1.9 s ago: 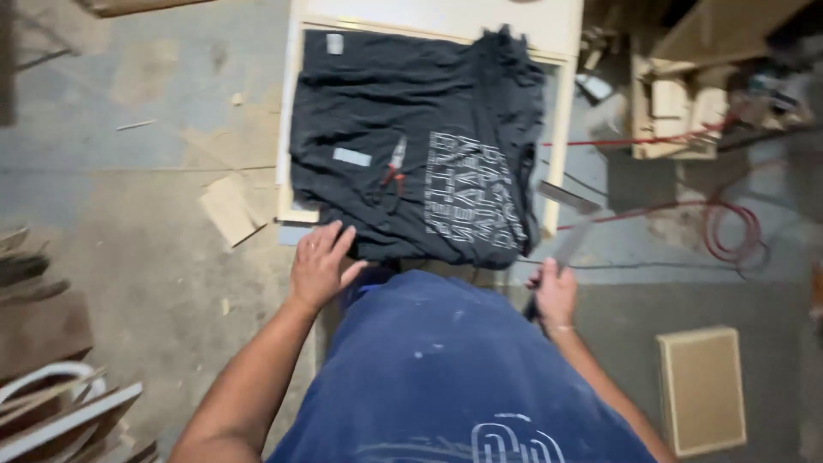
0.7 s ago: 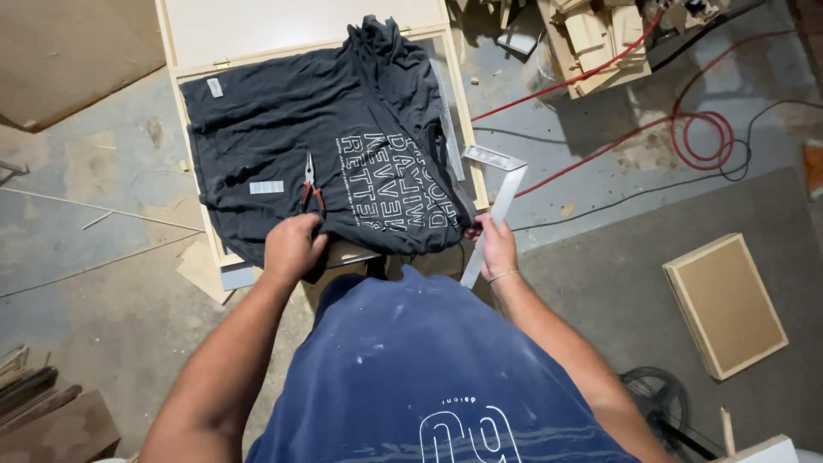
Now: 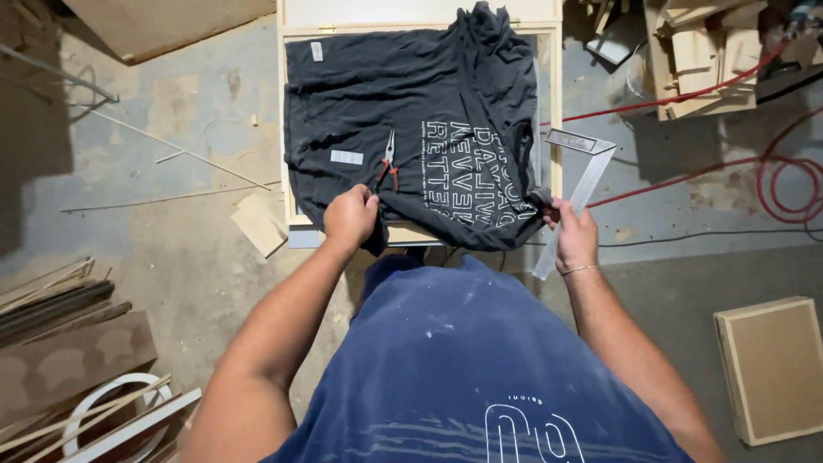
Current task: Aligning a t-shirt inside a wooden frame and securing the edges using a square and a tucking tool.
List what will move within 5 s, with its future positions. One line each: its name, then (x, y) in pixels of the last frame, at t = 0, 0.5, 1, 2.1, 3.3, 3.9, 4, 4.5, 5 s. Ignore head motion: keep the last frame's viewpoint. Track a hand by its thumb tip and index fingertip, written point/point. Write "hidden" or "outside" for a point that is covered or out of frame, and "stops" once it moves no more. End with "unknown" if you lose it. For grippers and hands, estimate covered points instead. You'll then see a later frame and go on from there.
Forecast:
metal try square: (585, 186) (612, 153) (608, 146) (620, 239) (619, 279) (611, 294) (612, 289) (606, 274) (595, 276)
left hand: (375, 199)/(367, 203) (366, 231)/(369, 209) (328, 198)/(323, 194) (466, 224)/(465, 223) (528, 216)/(524, 213) (519, 188)/(518, 178) (517, 207)/(516, 191) stops
right hand: (562, 201)/(554, 202) (580, 168)/(571, 172) (585, 163)/(575, 168) (598, 253)/(583, 252) (594, 288)/(580, 286) (590, 302)/(574, 299) (586, 300)/(572, 297) (585, 287)/(570, 285) (571, 295)/(557, 292)

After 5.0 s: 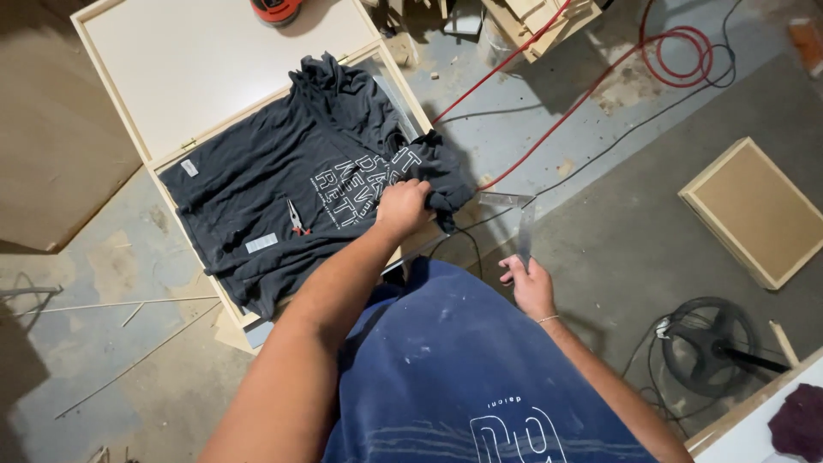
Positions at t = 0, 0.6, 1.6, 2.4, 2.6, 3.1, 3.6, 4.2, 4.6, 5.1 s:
black printed t-shirt: (311, 184) (312, 186) (297, 180) (306, 165) (309, 164) (303, 174) (293, 182) (295, 184) (295, 180) (287, 183)
metal try square: (525, 233) (504, 236) (490, 167) (495, 120) (474, 124) (479, 129) (491, 140) (485, 128) (431, 119) (371, 120)
left hand: (428, 214)/(425, 197) (423, 213)/(423, 211) (385, 168)/(374, 138) (415, 108)/(397, 74) (415, 109)/(394, 77) (410, 115)/(390, 82) (401, 109)/(382, 79) (400, 107)/(394, 81) (394, 104)/(384, 76) (361, 126)/(333, 85)
right hand: (513, 260)/(503, 264) (502, 265)/(496, 272) (485, 198)/(476, 196) (488, 141)/(483, 144) (469, 148)/(464, 152) (474, 155)/(468, 158) (486, 169)/(482, 171) (482, 156)/(478, 158) (441, 151)/(439, 120) (389, 157)/(378, 131)

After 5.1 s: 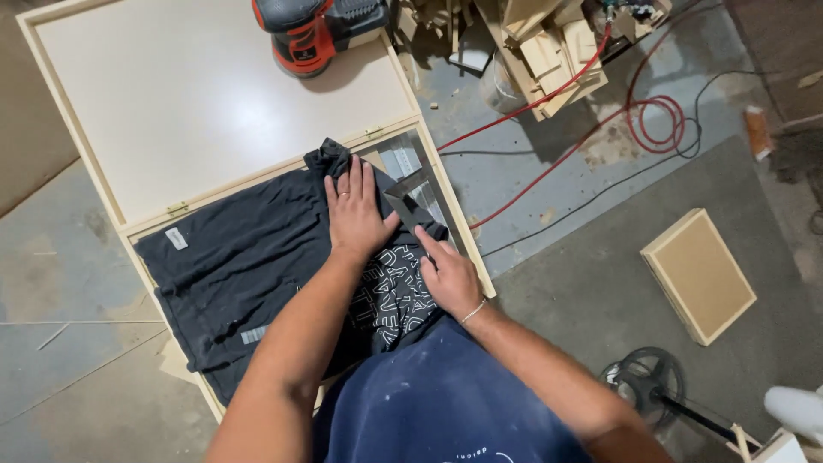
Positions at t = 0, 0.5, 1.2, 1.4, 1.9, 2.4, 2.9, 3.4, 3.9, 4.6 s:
metal try square: (409, 216) (407, 217) (413, 211) (404, 222) (453, 201) (404, 221) (403, 214) (422, 208) (415, 211) (413, 210)
left hand: (392, 215)/(367, 165) (398, 226)/(368, 171) (403, 229)/(369, 174) (397, 228)/(370, 172) (406, 226)/(369, 172) (400, 229)/(371, 174) stops
right hand: (424, 260)/(416, 231) (420, 259)/(413, 230) (426, 258)/(419, 228) (423, 263)/(413, 236) (459, 240)/(458, 213) (430, 267)/(417, 239) (423, 256)/(414, 227) (433, 252)/(425, 223) (432, 252)/(425, 223) (425, 254)/(421, 223)

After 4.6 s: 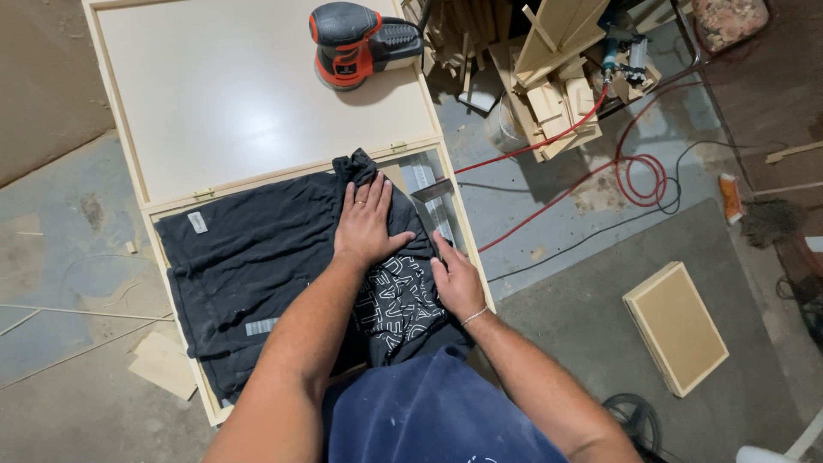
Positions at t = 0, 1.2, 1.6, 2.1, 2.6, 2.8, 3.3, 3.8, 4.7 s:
metal try square: (427, 220) (424, 220) (423, 219) (426, 218) (411, 250) (423, 266) stops
left hand: (414, 240)/(388, 185) (416, 241)/(389, 186) (415, 239)/(389, 185) (415, 240)/(389, 184) (392, 243)/(405, 189) (393, 241)/(405, 193) (397, 237)/(400, 193) stops
right hand: (435, 261)/(434, 231) (433, 262)/(433, 232) (431, 262)/(432, 234) (432, 258)/(432, 228) (419, 274)/(422, 249) (457, 207)/(465, 192) (453, 184)/(451, 174) (448, 184)/(446, 190) (454, 180)/(442, 191)

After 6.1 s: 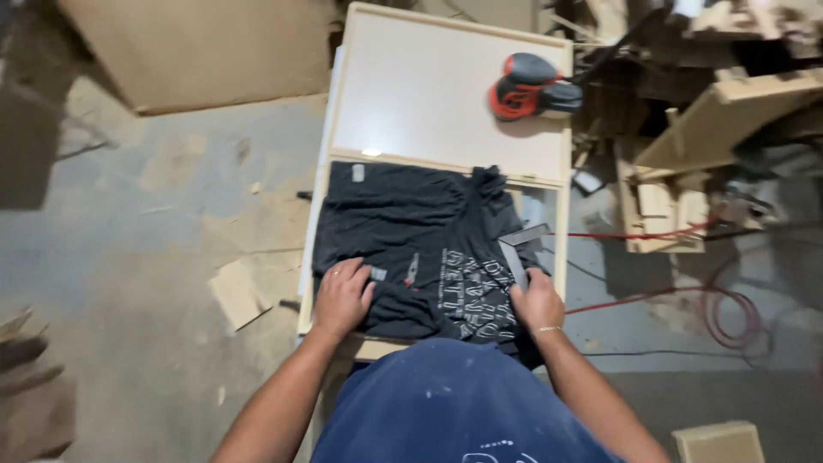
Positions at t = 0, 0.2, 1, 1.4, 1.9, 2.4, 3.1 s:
black printed t-shirt: (424, 255) (424, 255) (430, 262) (430, 260) (439, 248) (452, 252) (464, 282)
metal try square: (516, 264) (534, 258) (484, 304) (484, 304) (465, 288) (486, 302) (486, 308)
small silver metal strip: (375, 273) (377, 274) (373, 285) (365, 280) (400, 272) (376, 305) (446, 352)
left hand: (373, 284)/(369, 269) (370, 289)/(369, 270) (374, 293)/(370, 290) (370, 289)/(359, 289) (405, 270)/(404, 265) (371, 304)/(366, 306) (448, 356)/(447, 352)
right hand: (513, 287)/(527, 272) (524, 277)/(538, 272) (515, 273)/(527, 257) (545, 241)/(551, 243) (475, 299)/(475, 280) (554, 238)/(556, 214) (523, 365)/(507, 350)

